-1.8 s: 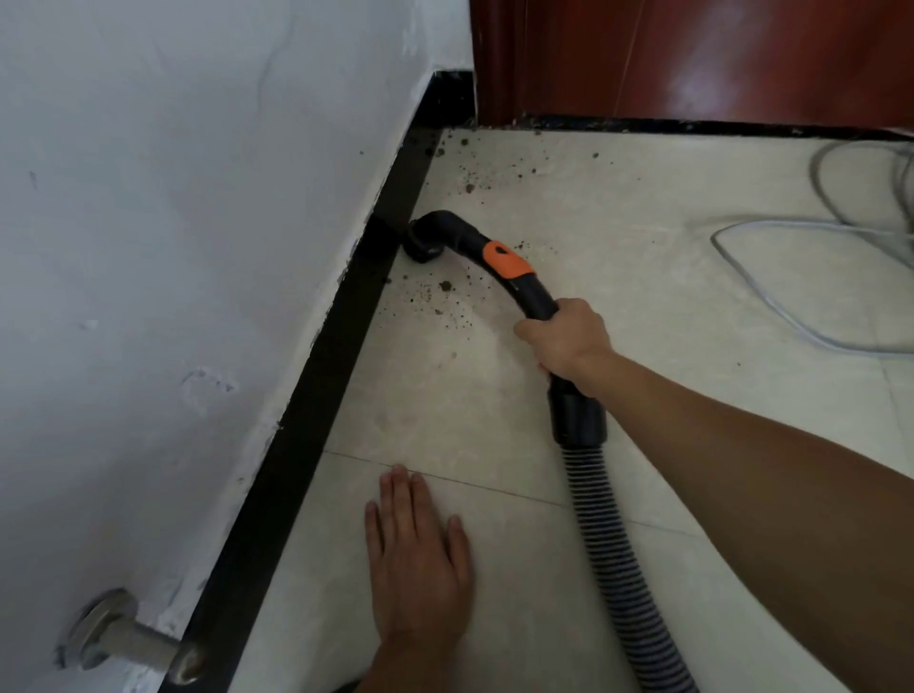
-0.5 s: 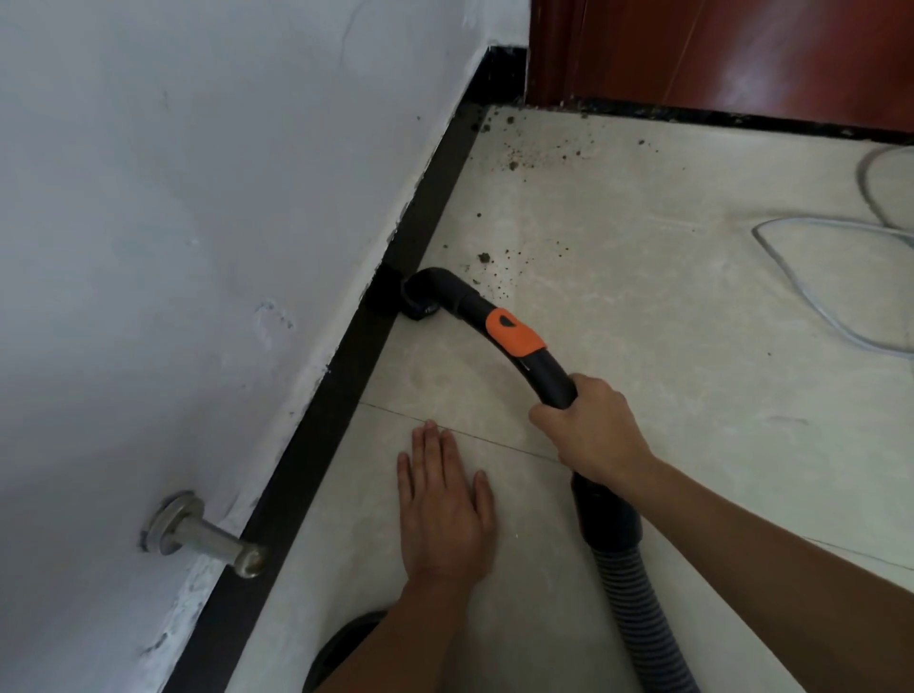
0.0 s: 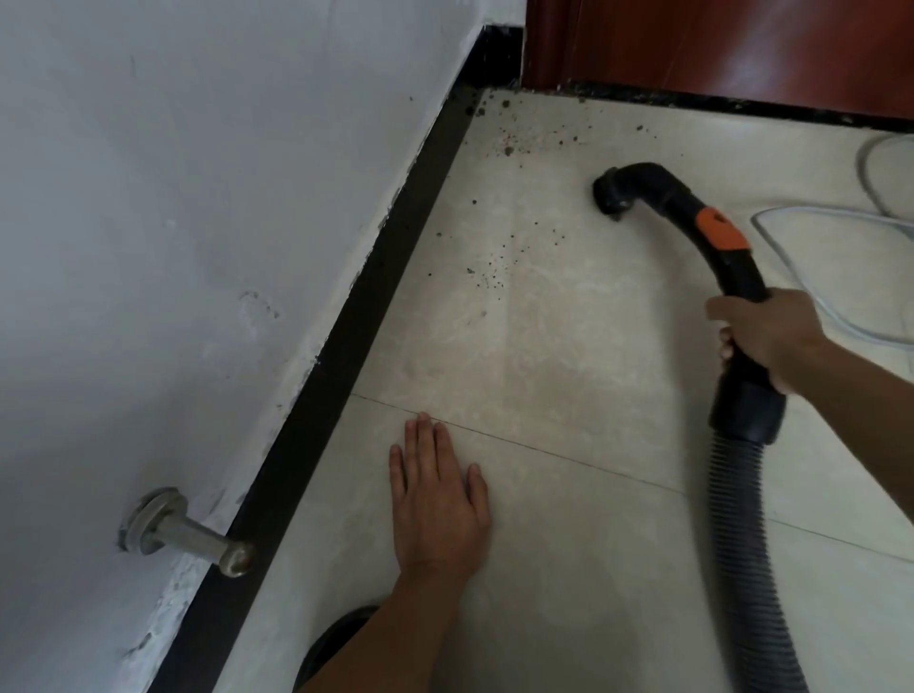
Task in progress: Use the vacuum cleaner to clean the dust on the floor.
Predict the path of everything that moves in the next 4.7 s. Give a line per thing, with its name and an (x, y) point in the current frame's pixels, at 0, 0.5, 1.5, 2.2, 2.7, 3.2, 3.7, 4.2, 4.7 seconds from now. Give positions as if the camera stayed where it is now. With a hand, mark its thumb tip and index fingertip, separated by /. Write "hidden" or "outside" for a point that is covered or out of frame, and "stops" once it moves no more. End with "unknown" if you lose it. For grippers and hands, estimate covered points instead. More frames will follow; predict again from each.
vacuum hose with black and orange handle: (738, 277) (670, 372) (671, 402) (588, 344) (604, 252) (662, 386) (818, 422) (757, 251) (673, 186)
left hand: (469, 465)/(432, 428) (470, 464)/(431, 426) (470, 464)/(433, 427) (470, 462)/(434, 426) (471, 465)/(434, 430) (470, 465)/(433, 428) (470, 421)/(445, 401) (552, 274)/(513, 237) (542, 275)/(514, 248)
right hand: (704, 314)/(717, 316) (645, 406)/(654, 407) (646, 438)/(656, 440) (565, 375)/(577, 375) (578, 283)/(591, 287) (639, 423)/(652, 427) (770, 453)/(783, 468) (720, 273)/(723, 278) (641, 208)/(648, 211)

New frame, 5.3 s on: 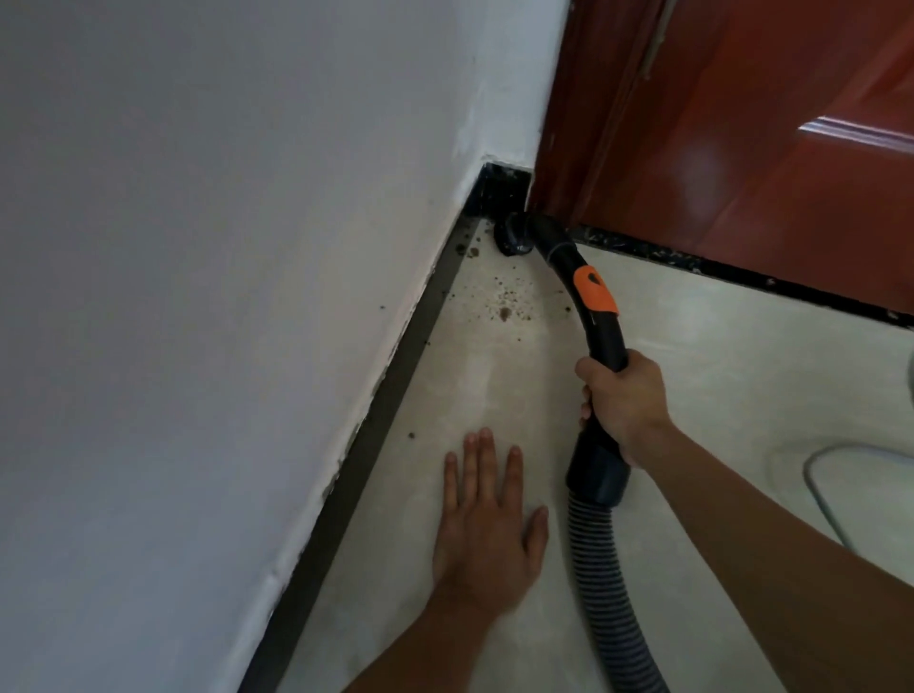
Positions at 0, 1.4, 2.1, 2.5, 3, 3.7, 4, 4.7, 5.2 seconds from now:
vacuum hose with black and orange handle: (607, 343) (670, 405) (601, 420) (733, 396) (658, 439) outside (731, 688) (589, 427) outside
left hand: (540, 509)/(504, 452) (537, 503)/(505, 448) (537, 502)/(506, 447) (535, 504)/(505, 449) (535, 505)/(506, 449) (508, 578)/(482, 507) (411, 660)/(383, 593) (404, 651)/(375, 588) (404, 660)/(383, 592)
right hand: (579, 364)/(587, 367) (638, 437)/(649, 442) (580, 456)/(592, 453) (697, 430)/(712, 434) (631, 477)/(642, 479) outside outside (560, 471)/(570, 464) outside

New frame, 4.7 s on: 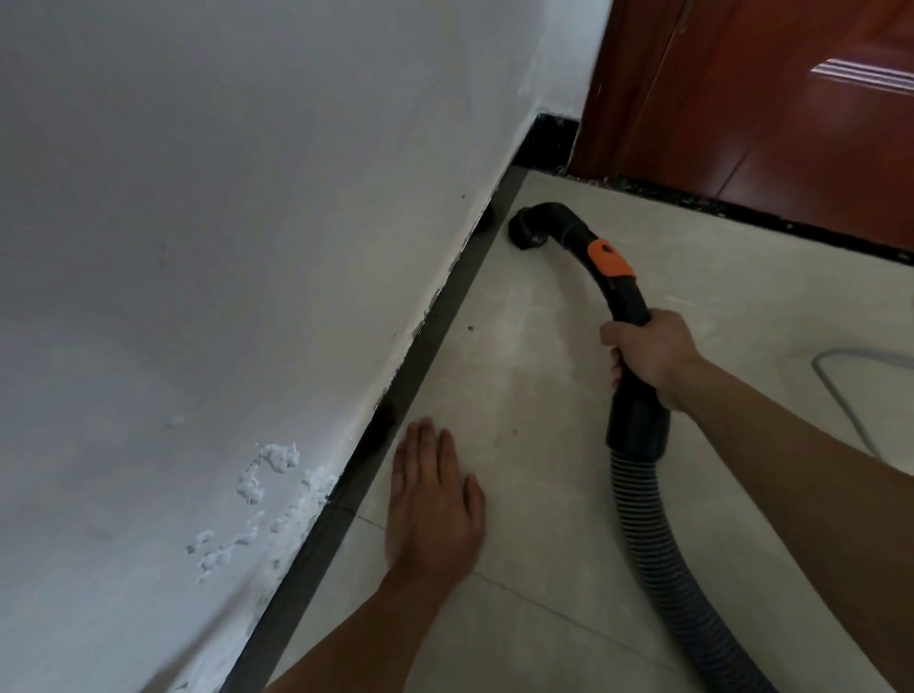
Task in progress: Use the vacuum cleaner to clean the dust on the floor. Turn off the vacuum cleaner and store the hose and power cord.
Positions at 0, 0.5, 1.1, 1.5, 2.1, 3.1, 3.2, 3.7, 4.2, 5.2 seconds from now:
vacuum hose with black and orange handle: (627, 302) (797, 547) (772, 529) (627, 535) outside hidden hidden hidden hidden hidden
left hand: (466, 477)/(439, 440) (468, 479)/(446, 444) (517, 504)/(492, 456) (409, 601)/(394, 556) (529, 604)/(513, 567) outside unknown
right hand: (601, 339)/(609, 337) (765, 585)/(787, 592) (741, 569)/(760, 572) (614, 590)/(628, 585) outside unknown

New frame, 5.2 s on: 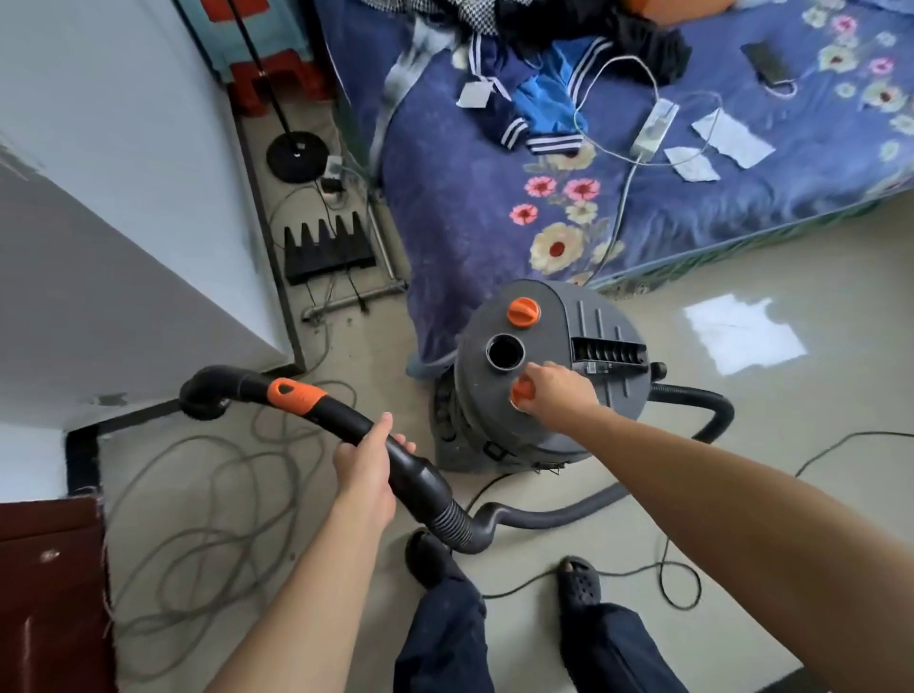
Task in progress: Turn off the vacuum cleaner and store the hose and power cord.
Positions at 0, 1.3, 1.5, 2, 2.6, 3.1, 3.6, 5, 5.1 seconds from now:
vacuum hose with black and orange handle: (350, 426) (399, 429) (402, 422) (421, 411) (441, 440) (522, 466) (672, 528) outside outside
gray canister vacuum cleaner: (550, 374) (550, 374) (550, 374) (545, 377) (563, 437) (606, 485) (598, 484) stops
left hand: (392, 419)/(384, 434) (432, 438)/(423, 445) (434, 430)/(424, 437) (452, 423)/(441, 429) (471, 460)/(458, 464) (527, 527)/(528, 525) (701, 654)/(693, 636) (627, 496)/(611, 481) (594, 530)/(591, 521)
right hand: (521, 389)/(531, 380) (528, 308)/(528, 304) (538, 304)/(522, 307) (599, 326)/(603, 358) (639, 423)/(635, 457) (694, 479)/(701, 439) (724, 443)/(729, 400) outside outside

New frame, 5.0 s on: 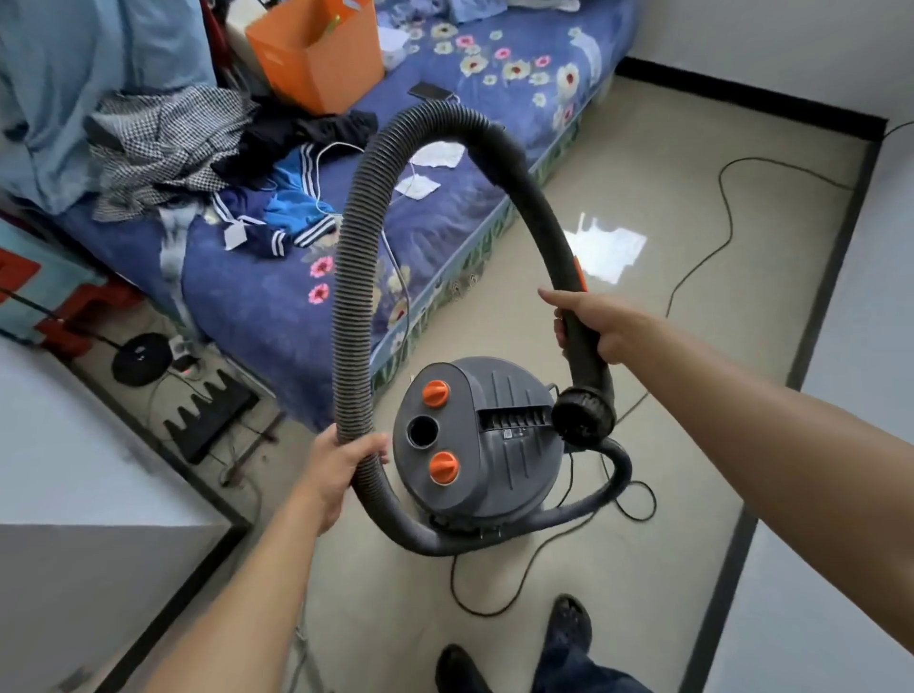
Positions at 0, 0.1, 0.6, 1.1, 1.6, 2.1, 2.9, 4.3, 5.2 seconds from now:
vacuum hose with black and orange handle: (464, 126) (481, 126) (532, 312) (581, 416) (561, 386) (522, 360) (484, 319) (566, 408) (562, 347)
left hand: (392, 443)/(380, 440) (419, 478)/(409, 473) (367, 351)/(354, 337) (434, 354)/(428, 344) (412, 376)/(422, 362) (435, 378)/(437, 366) (412, 351)/(423, 335) (487, 387)/(488, 391) (491, 330)/(489, 341)
right hand: (535, 298)/(563, 317) (539, 289)/(567, 308) (595, 436)/(581, 463) (516, 575)/(524, 589) (587, 453)/(607, 445) (561, 380)/(576, 376) (535, 342)/(547, 325) (566, 380)/(563, 393) (575, 345)/(590, 346)

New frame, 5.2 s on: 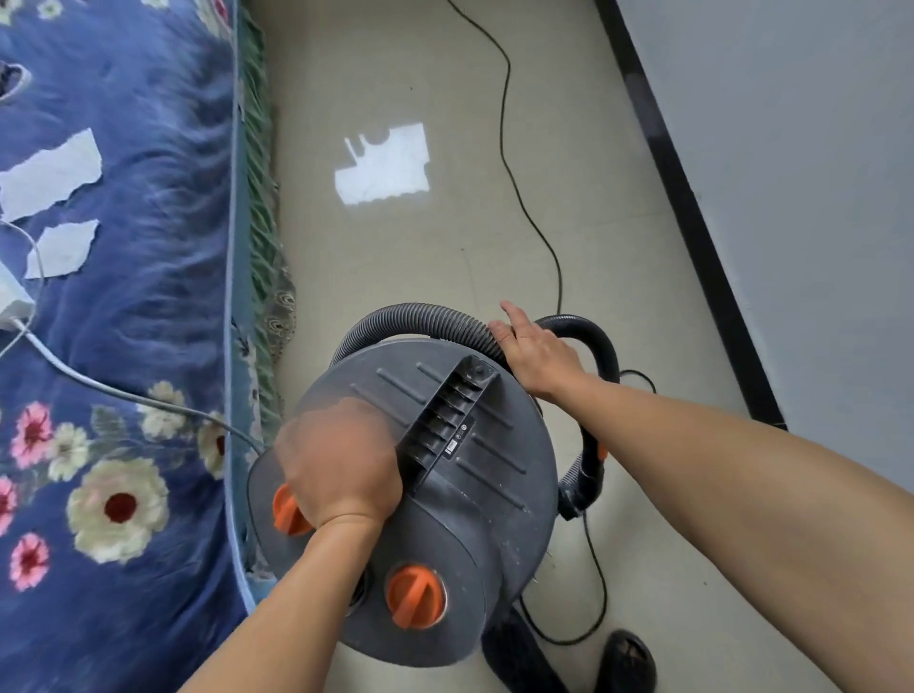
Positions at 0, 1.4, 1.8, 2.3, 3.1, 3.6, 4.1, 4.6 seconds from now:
vacuum hose with black and orange handle: (478, 336) outside hidden hidden hidden hidden hidden hidden
black power cord with plug: (507, 169) (507, 169) (507, 169) (507, 169) (507, 169) outside outside outside
left hand: (363, 416)/(375, 425) outside outside outside outside outside outside outside
right hand: (494, 319)/(506, 300) outside outside outside outside outside outside outside

